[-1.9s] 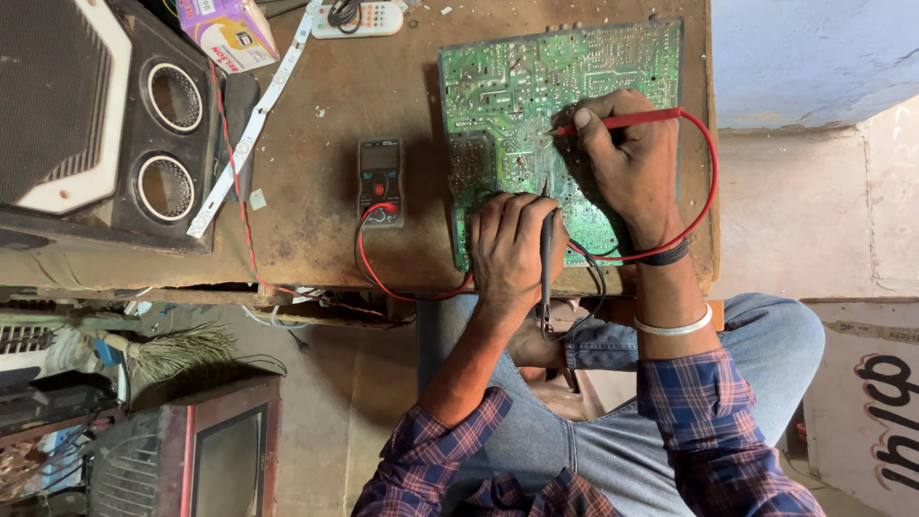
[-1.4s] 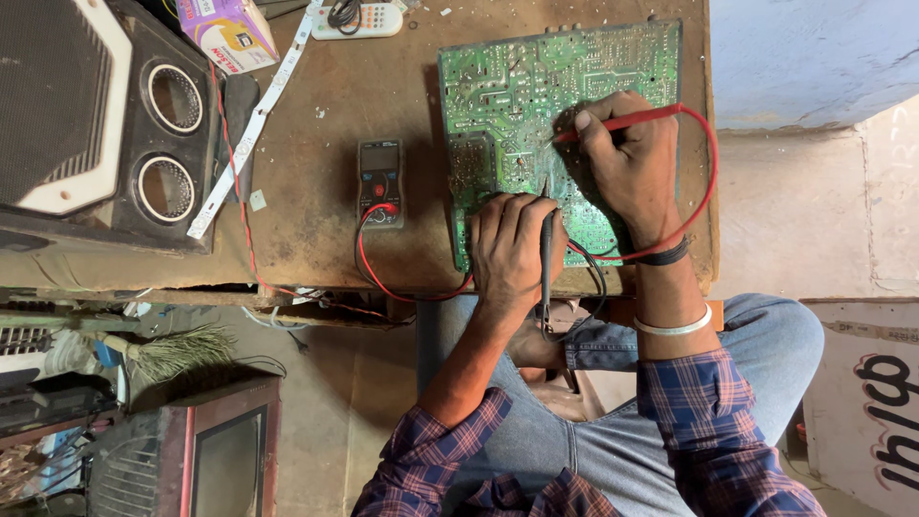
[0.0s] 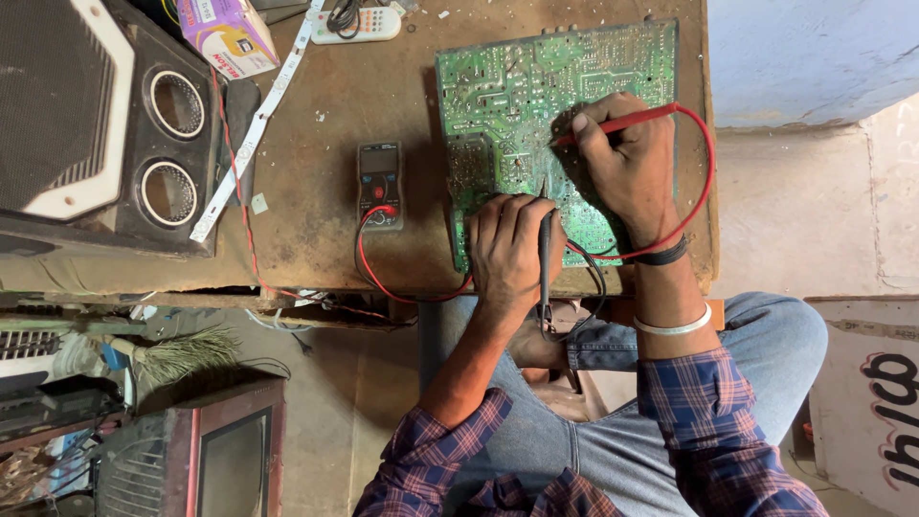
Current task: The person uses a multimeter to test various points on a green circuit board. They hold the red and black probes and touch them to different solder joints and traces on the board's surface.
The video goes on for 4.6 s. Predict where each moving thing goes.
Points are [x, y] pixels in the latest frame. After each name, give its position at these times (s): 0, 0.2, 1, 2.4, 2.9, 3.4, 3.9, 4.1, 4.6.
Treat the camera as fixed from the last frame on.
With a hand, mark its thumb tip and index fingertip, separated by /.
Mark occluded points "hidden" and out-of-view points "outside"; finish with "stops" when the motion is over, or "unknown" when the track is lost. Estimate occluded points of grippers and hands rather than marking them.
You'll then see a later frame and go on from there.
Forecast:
red multimeter probe: [615, 125] [612, 125] [612, 128] [611, 128] [595, 142] [604, 145] [613, 136] [678, 126] [649, 122]
black multimeter probe: [544, 256] [543, 256] [544, 257] [547, 255] [538, 273] [540, 269] [536, 262] [566, 245] [557, 244]
left hand: [558, 216]/[549, 202] [557, 216]/[548, 202] [557, 216]/[548, 202] [555, 218]/[552, 202] [549, 221]/[544, 211] [556, 223]/[551, 211] [555, 216]/[550, 204] [583, 214]/[579, 201] [576, 206]/[570, 189]
right hand: [580, 119]/[583, 128] [579, 118]/[580, 126] [575, 124]/[583, 137] [572, 121]/[568, 133] [560, 146]/[560, 146] [564, 148]/[569, 146] [579, 145]/[575, 147] [634, 121]/[637, 126] [616, 112]/[617, 119]

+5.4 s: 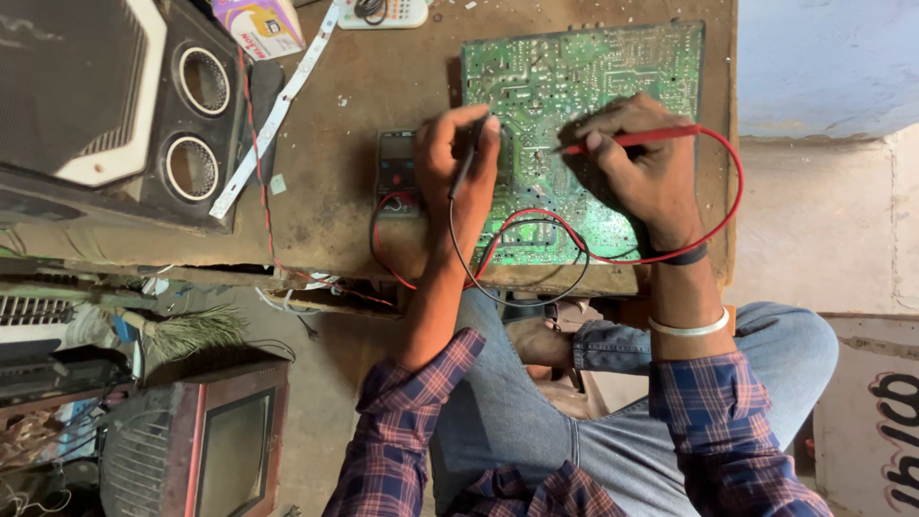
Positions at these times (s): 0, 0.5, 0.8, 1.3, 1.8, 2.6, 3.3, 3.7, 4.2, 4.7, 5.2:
red multimeter probe: [627, 139] [631, 139] [637, 126] [623, 168] [623, 168] [620, 155] [622, 164] [617, 166] [546, 96] [554, 97] [545, 115]
black multimeter probe: [468, 158] [464, 170] [459, 169] [454, 170] [456, 167] [458, 175] [461, 162] [459, 163] [479, 168] [431, 81] [457, 51]
left hand: [495, 121]/[480, 109] [502, 145]/[498, 134] [498, 142]/[496, 136] [494, 143]/[491, 143] [495, 142]/[493, 141] [492, 149]/[492, 148] [497, 137]/[494, 135] [497, 137]/[494, 139] [517, 144]/[519, 142] [402, 59]/[456, 32] [440, 8]/[517, 21]
right hand: [592, 136]/[585, 133] [599, 144]/[594, 139] [598, 114]/[602, 112] [604, 156]/[590, 143] [604, 159]/[588, 148] [603, 146]/[589, 141] [605, 150]/[592, 143] [599, 151]/[589, 145] [522, 91]/[522, 73] [532, 86]/[528, 76] [521, 108]/[519, 92]

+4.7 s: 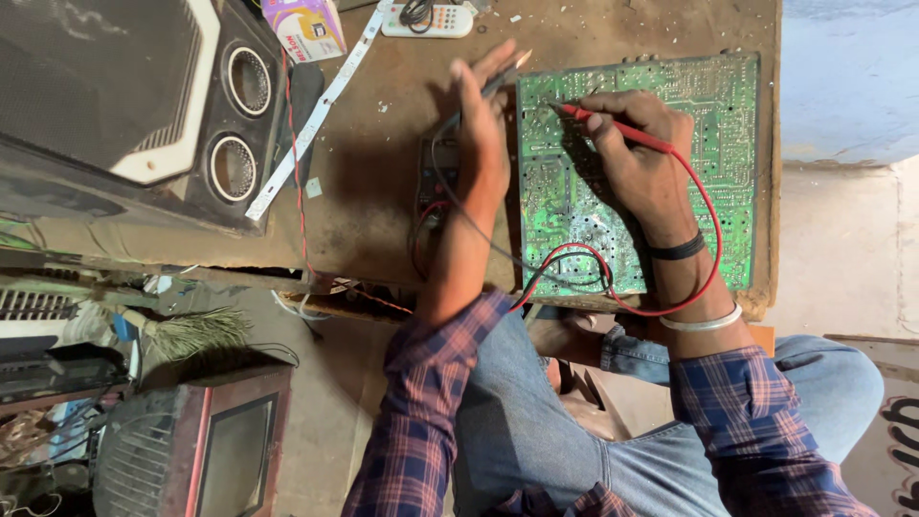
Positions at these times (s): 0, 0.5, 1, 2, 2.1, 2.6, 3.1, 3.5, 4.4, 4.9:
red multimeter probe: [615, 128] [602, 145] [596, 146] [601, 145] [600, 145] [600, 144] [601, 152] [605, 151] [608, 148] [600, 151]
black multimeter probe: [481, 95] [515, 69] [509, 73] stops
left hand: [456, 70]/[512, 48] [506, 26]/[578, 45] [502, 28]/[569, 42] [505, 29]/[570, 38] stops
right hand: [593, 115]/[589, 103] [579, 135]/[577, 118] [575, 136]/[569, 120] [579, 134]/[575, 118] [575, 138]/[571, 123] [580, 131]/[577, 119] [578, 141]/[573, 129] stops

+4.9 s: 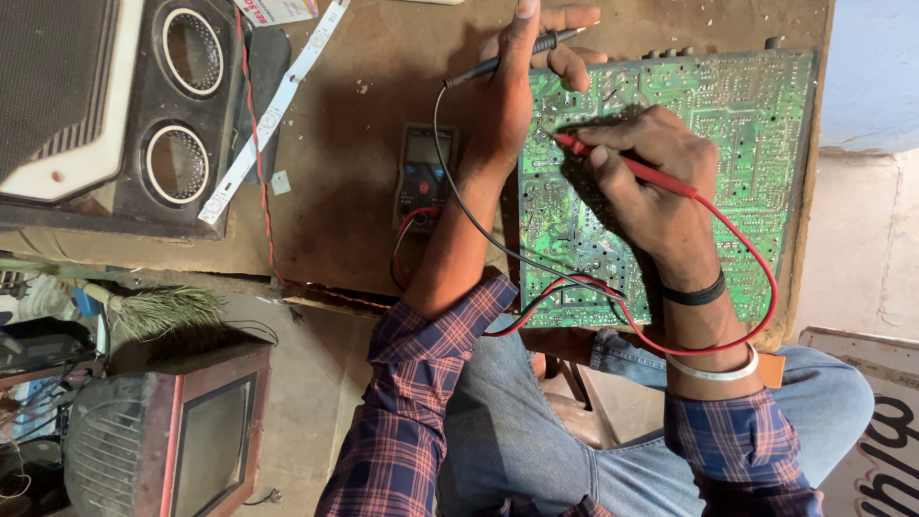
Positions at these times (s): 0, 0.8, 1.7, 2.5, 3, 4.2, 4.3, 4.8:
red multimeter probe: [625, 164] [623, 162] [620, 160] [615, 161] [605, 162] stops
left hand: [521, 2]/[591, 18] [520, 7]/[586, 18] [520, 4]/[588, 17] [519, 3]/[588, 16] [501, 4]/[583, 21] stops
right hand: [604, 152]/[593, 136] [596, 149]/[585, 131] [590, 150]/[582, 135] [578, 152]/[578, 136] [570, 151]/[570, 131] stops

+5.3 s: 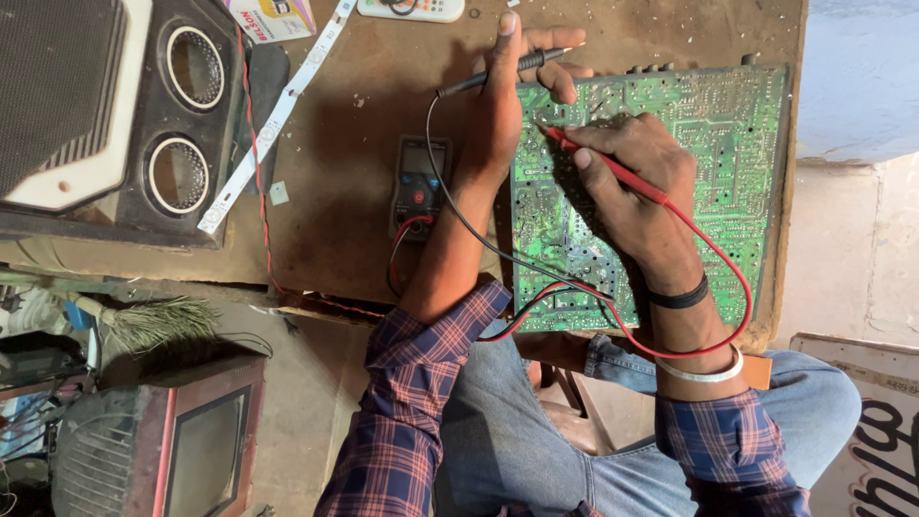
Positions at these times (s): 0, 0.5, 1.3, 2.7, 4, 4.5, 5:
red multimeter probe: [603, 162] [592, 152] [557, 165] [604, 168] [606, 167] [603, 166] [598, 164]
right hand: [572, 155]/[568, 135] [558, 160]/[566, 115] [524, 208]/[538, 158] [580, 162]/[576, 135] [579, 157]/[577, 131] stops

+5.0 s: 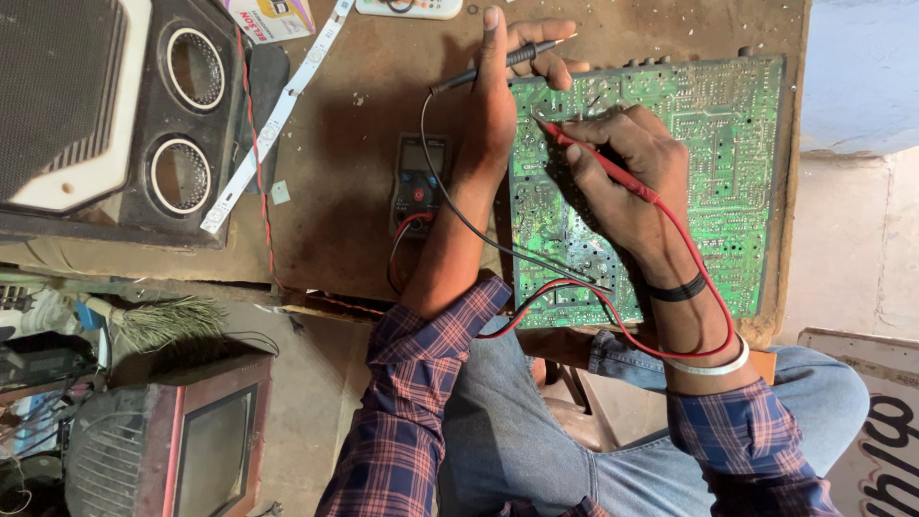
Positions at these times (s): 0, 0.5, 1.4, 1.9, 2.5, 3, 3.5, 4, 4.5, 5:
red multimeter probe: [597, 161] [602, 160] [628, 131] [631, 133] [618, 159] [610, 151] [610, 151] [614, 151] [625, 139] [595, 137]
black multimeter probe: [497, 65] [497, 64] [512, 77] [503, 72] [502, 67] stops
left hand: [485, 21]/[567, 33] [488, 15]/[569, 32] [565, 56]/[580, 58] [543, 36]/[564, 51] [542, 64]/[560, 36] [533, 69]/[556, 42] stops
right hand: [577, 152]/[575, 129] [580, 144]/[577, 121] [599, 123]/[626, 103] [604, 122]/[629, 103] [592, 145]/[592, 127] [581, 136]/[582, 123] [588, 135]/[589, 119] [594, 133]/[594, 122] [580, 132]/[597, 112] [570, 130]/[568, 113]

